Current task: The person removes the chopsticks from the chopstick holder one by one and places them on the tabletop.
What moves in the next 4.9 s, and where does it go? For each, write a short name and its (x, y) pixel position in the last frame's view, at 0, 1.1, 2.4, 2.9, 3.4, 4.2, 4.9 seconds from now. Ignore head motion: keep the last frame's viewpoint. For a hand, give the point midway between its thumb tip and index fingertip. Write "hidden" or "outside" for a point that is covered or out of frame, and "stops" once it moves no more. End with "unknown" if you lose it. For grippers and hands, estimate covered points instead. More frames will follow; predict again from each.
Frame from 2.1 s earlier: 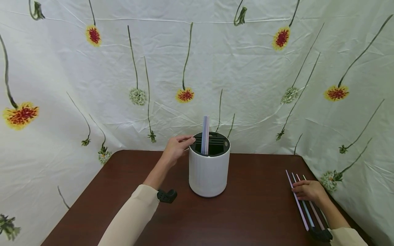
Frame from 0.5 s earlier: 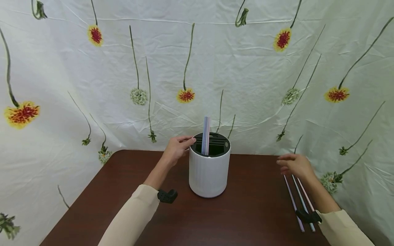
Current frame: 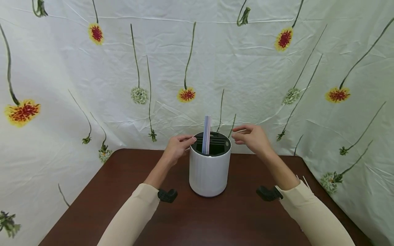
pink chopstick: (209, 135) (208, 136) (267, 117) (285, 147) (287, 182) (287, 198) (287, 200)
right hand: (225, 133) (200, 137) (263, 101) (278, 132) (277, 165) (275, 183) (276, 185)

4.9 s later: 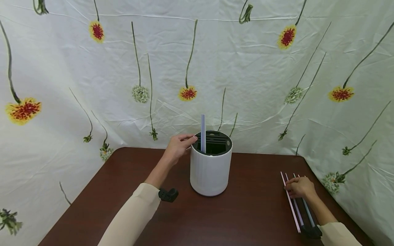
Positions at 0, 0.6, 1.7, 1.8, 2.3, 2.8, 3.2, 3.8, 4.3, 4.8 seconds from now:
pink chopstick: (290, 201) (285, 194) stops
pale green chopstick: (205, 134) (205, 134) (205, 134) (205, 134) (205, 134) (202, 135) (202, 135) (214, 125) (268, 108) (281, 157)
right hand: (277, 185) (277, 180) (203, 131) (201, 132) (197, 134) (195, 136) (194, 136) (208, 116) (258, 103) (272, 143)

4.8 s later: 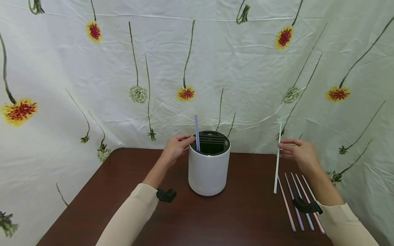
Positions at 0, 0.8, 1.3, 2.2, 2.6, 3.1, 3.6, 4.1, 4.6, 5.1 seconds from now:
pale green chopstick: (278, 156) (277, 194) (278, 198) (278, 202) stops
purple chopstick: (198, 133) (198, 133) (198, 133) (198, 133) (198, 133) (198, 133) (198, 133) (198, 133) (231, 110) (268, 138)
right hand: (269, 142) (268, 180) (268, 184) (268, 182) (251, 146) (199, 130) (189, 134) (191, 135) (225, 101) (262, 122)

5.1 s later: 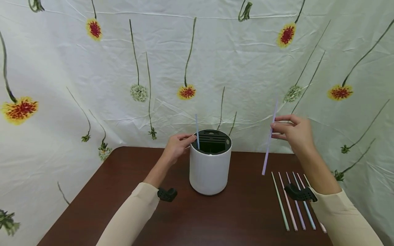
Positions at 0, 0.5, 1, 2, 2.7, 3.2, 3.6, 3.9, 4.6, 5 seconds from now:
purple chopstick: (270, 138) (273, 177) (274, 194) (273, 198) (273, 200) (270, 200) stops
light blue chopstick: (198, 133) (198, 133) (198, 133) (198, 133) (198, 133) (198, 133) (198, 133) (198, 133) (197, 133) (206, 124)
right hand: (264, 121) (263, 160) (263, 178) (262, 183) (263, 183) (254, 161) (216, 129) (194, 131) (189, 135) (198, 119)

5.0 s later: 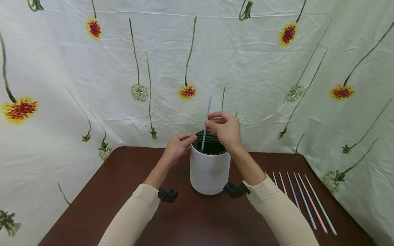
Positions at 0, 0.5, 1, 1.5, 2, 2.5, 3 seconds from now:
light blue chopstick: (206, 124) (252, 115) (261, 169) (258, 195) (263, 200) stops
right hand: (199, 119) (246, 102) (253, 151) (249, 178) (253, 183) stops

